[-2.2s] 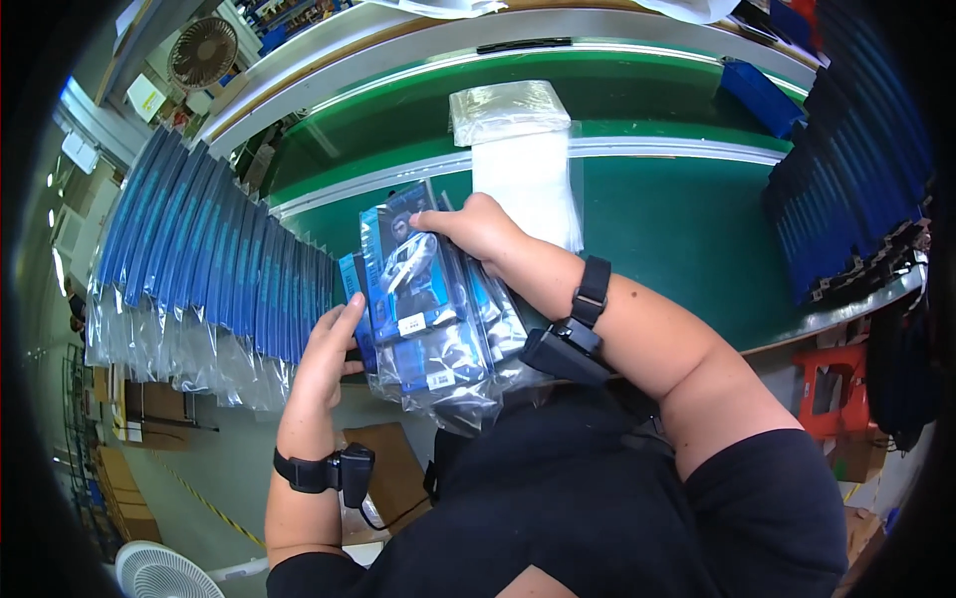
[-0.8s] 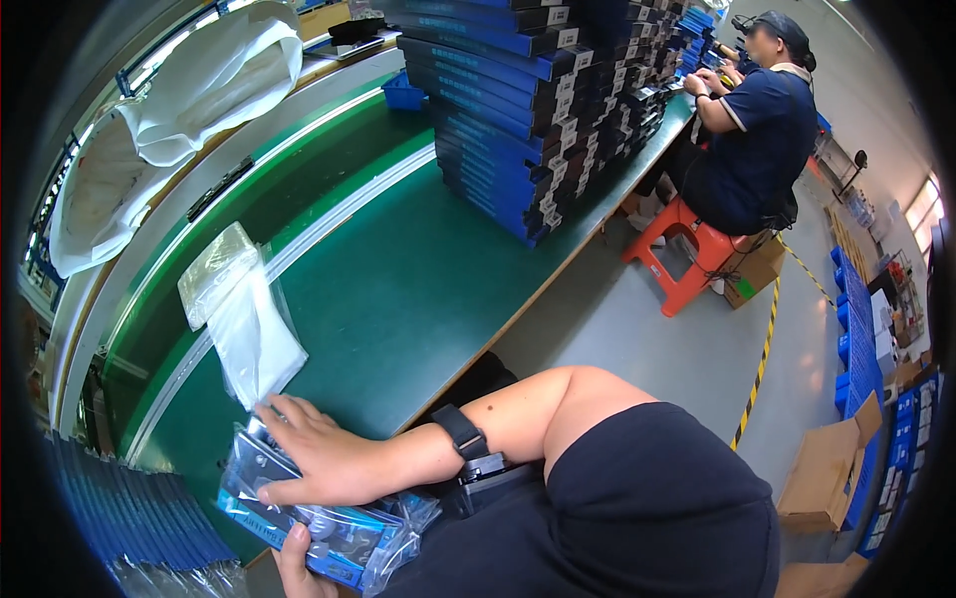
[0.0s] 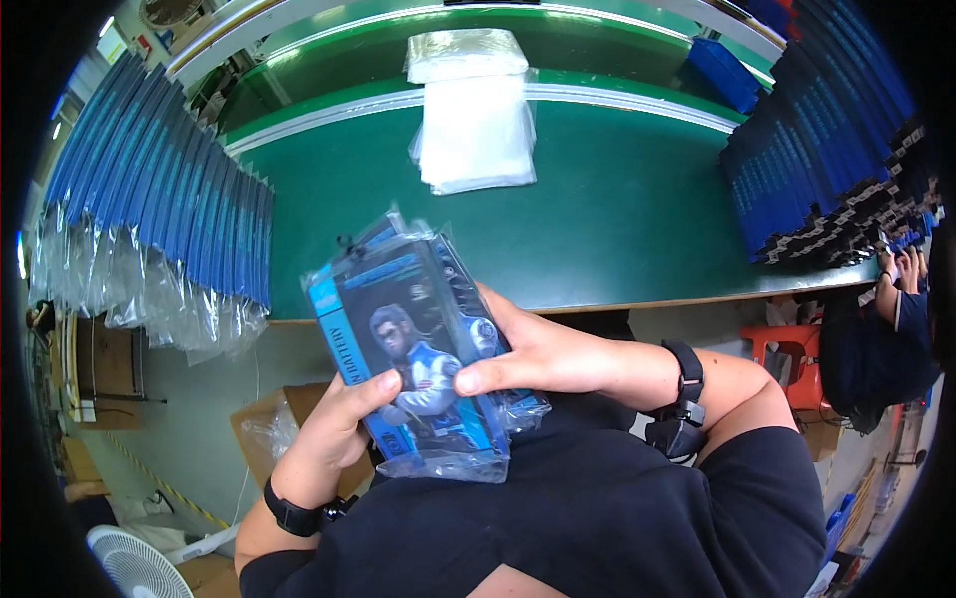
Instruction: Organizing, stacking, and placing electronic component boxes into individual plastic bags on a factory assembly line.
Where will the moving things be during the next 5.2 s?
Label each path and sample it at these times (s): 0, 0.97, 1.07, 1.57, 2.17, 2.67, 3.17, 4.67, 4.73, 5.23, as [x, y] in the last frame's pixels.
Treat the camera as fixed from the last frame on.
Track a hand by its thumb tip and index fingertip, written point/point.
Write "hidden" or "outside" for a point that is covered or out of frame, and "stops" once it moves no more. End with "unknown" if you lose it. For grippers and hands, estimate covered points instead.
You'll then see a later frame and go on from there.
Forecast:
bunch of bagged blue boxes: [415, 347] [379, 282] [391, 274] [151, 95] hidden hidden hidden hidden hidden hidden
left hand: [393, 371]/[404, 326] [355, 292]/[375, 265] [354, 282]/[375, 260] [137, 158]/[186, 105] unknown
right hand: [459, 385]/[434, 287] [428, 317]/[398, 215] [435, 308]/[398, 213] [122, 128]/[179, 88] unknown

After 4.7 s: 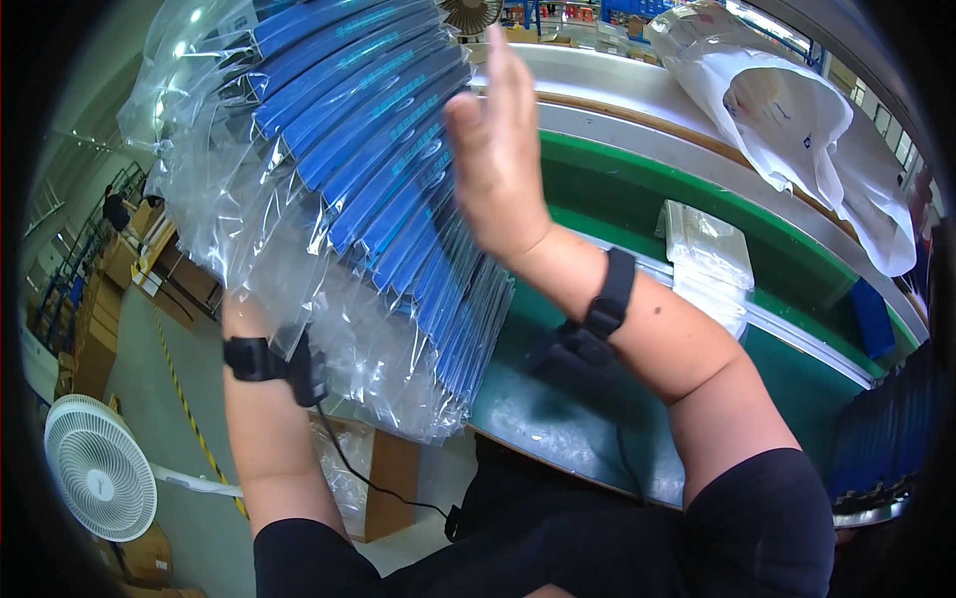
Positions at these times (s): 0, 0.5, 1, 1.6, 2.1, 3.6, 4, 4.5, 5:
right hand: [434, 118]/[501, 36] [393, 111]/[464, 46] [135, 139]/outside [266, 36]/outside [803, 375]/[771, 362] [805, 476]/[838, 490] [795, 470]/[830, 485] [797, 477]/[831, 486] [829, 479]/[860, 495]

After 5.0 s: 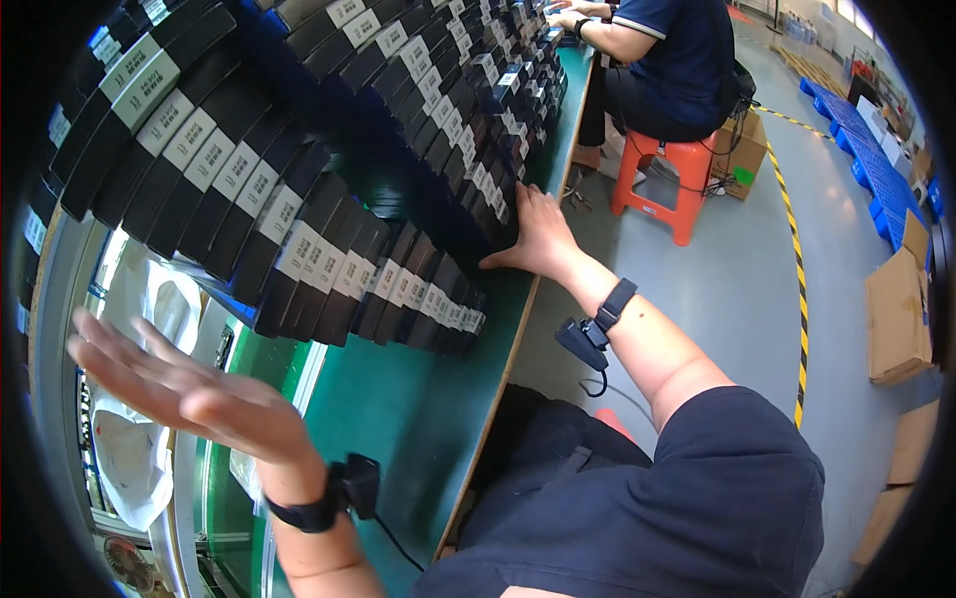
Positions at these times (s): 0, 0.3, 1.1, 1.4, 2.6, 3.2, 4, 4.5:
stack of blue and black boxes: [269, 217] [269, 217] [246, 241] [240, 243] [284, 242] [294, 221] [352, 204] [352, 204]
stack of blue and black boxes: [426, 105] [415, 90] [380, 117] [368, 112] [382, 146] [365, 98] [380, 107] [380, 107]
left hand: [207, 405]/[80, 334] [299, 402]/[228, 341] [311, 357]/[287, 315] [303, 356]/[270, 333] [241, 374]/[158, 296] unknown
right hand: [490, 259]/[525, 180] [485, 252]/[520, 181] [495, 280]/[507, 215] [510, 250]/[491, 224] [452, 177]/[429, 192] [407, 108]/[380, 122] unknown

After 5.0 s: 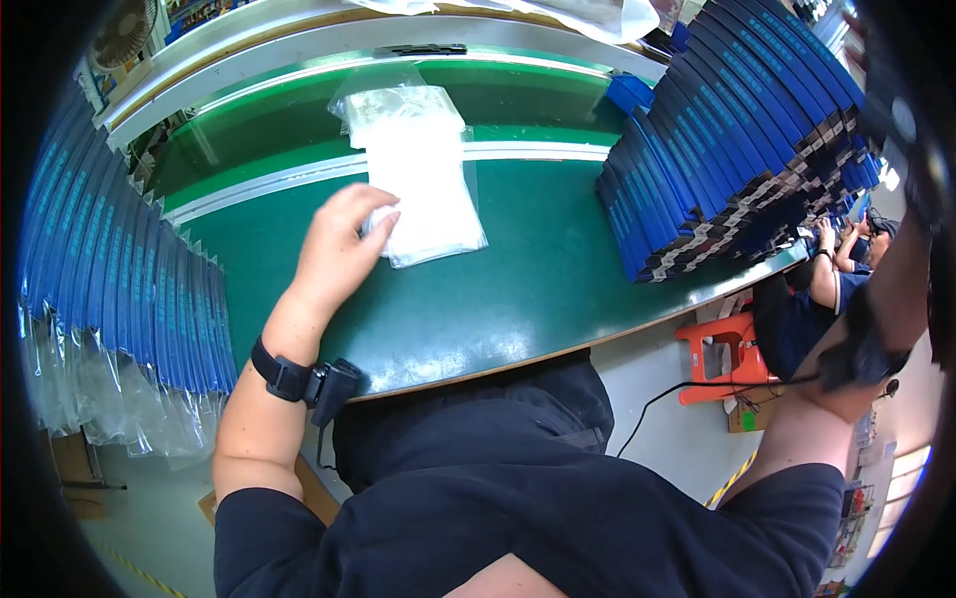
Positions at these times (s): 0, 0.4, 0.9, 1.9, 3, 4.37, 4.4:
blue battery box: hidden [574, 281] [574, 282] [572, 284] [476, 324] [483, 291] [481, 292]
bundle of clear plastic bags: [400, 114] [400, 114] [444, 116] stops
left hand: [391, 220]/[393, 203] [413, 145]/[380, 168] [393, 130]/[395, 133] [389, 220]/[405, 196] [438, 252]/[447, 238] [402, 241]/[407, 227] [403, 241]/[407, 226]
right hand: [808, 168]/[721, 109] [606, 250]/[538, 255] [587, 258]/[531, 271] [591, 261]/[531, 270] [497, 291]/[464, 259] [483, 260]/[479, 215] [482, 261]/[482, 213]

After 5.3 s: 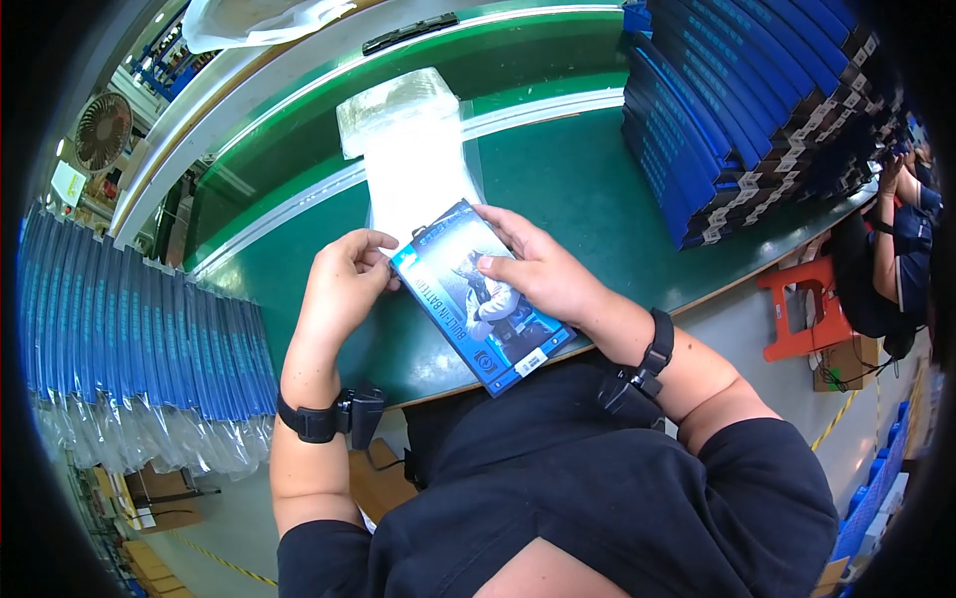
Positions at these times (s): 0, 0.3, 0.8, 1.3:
blue battery box: [481, 298] [480, 301] [467, 315] [450, 183]
clear plastic bag: [421, 191] [424, 201] [418, 263] [460, 215]
left hand: [382, 267]/[391, 246] [399, 270]/[418, 251] [419, 252]/[431, 244] [466, 288]/[505, 259]
right hand: [477, 261]/[468, 212] [482, 261]/[486, 214] [482, 294]/[493, 284] [490, 285]/[487, 163]

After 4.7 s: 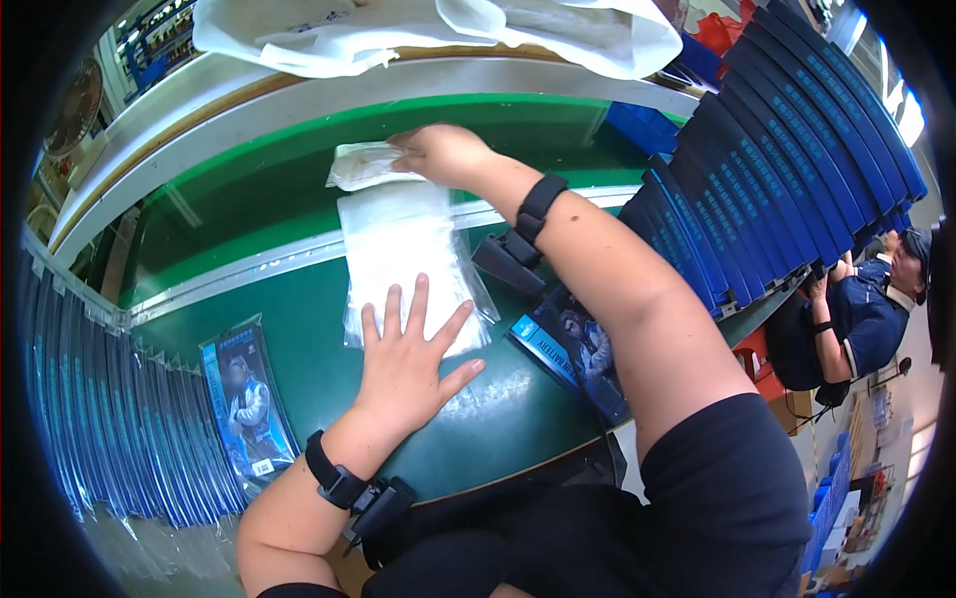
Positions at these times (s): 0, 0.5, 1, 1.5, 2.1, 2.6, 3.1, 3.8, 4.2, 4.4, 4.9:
blue battery box: [575, 351] [575, 351] [537, 334] [533, 329] [456, 375] [454, 368] [448, 369] [460, 394] [430, 330] [524, 313] [267, 352]
clear plastic bag: hidden hidden [416, 293] [417, 293] [417, 267] [410, 259] [402, 267] [421, 308] [417, 295] [539, 349] [271, 373]
bundle of clear plastic bags: [376, 164] [393, 179] [405, 179] stops
left hand: [474, 366]/[467, 309] [464, 368]/[457, 300] [379, 371]/[395, 350] [379, 325]/[391, 310] [386, 317]/[386, 308] [368, 305]/[369, 291] [349, 315]/[359, 303] [371, 322]/[388, 309] [414, 350]/[435, 321] [463, 400]/[509, 381] [293, 429]/[261, 373]
right hand: [394, 169]/[390, 147] [419, 235]/[429, 174] [541, 394]/[569, 305] [561, 304]/[517, 332] [475, 354]/[423, 316] [476, 354]/[429, 339] [457, 355]/[432, 300] [475, 374]/[498, 380] [497, 433]/[497, 288] [586, 355]/[583, 323] [600, 544]/[573, 457]

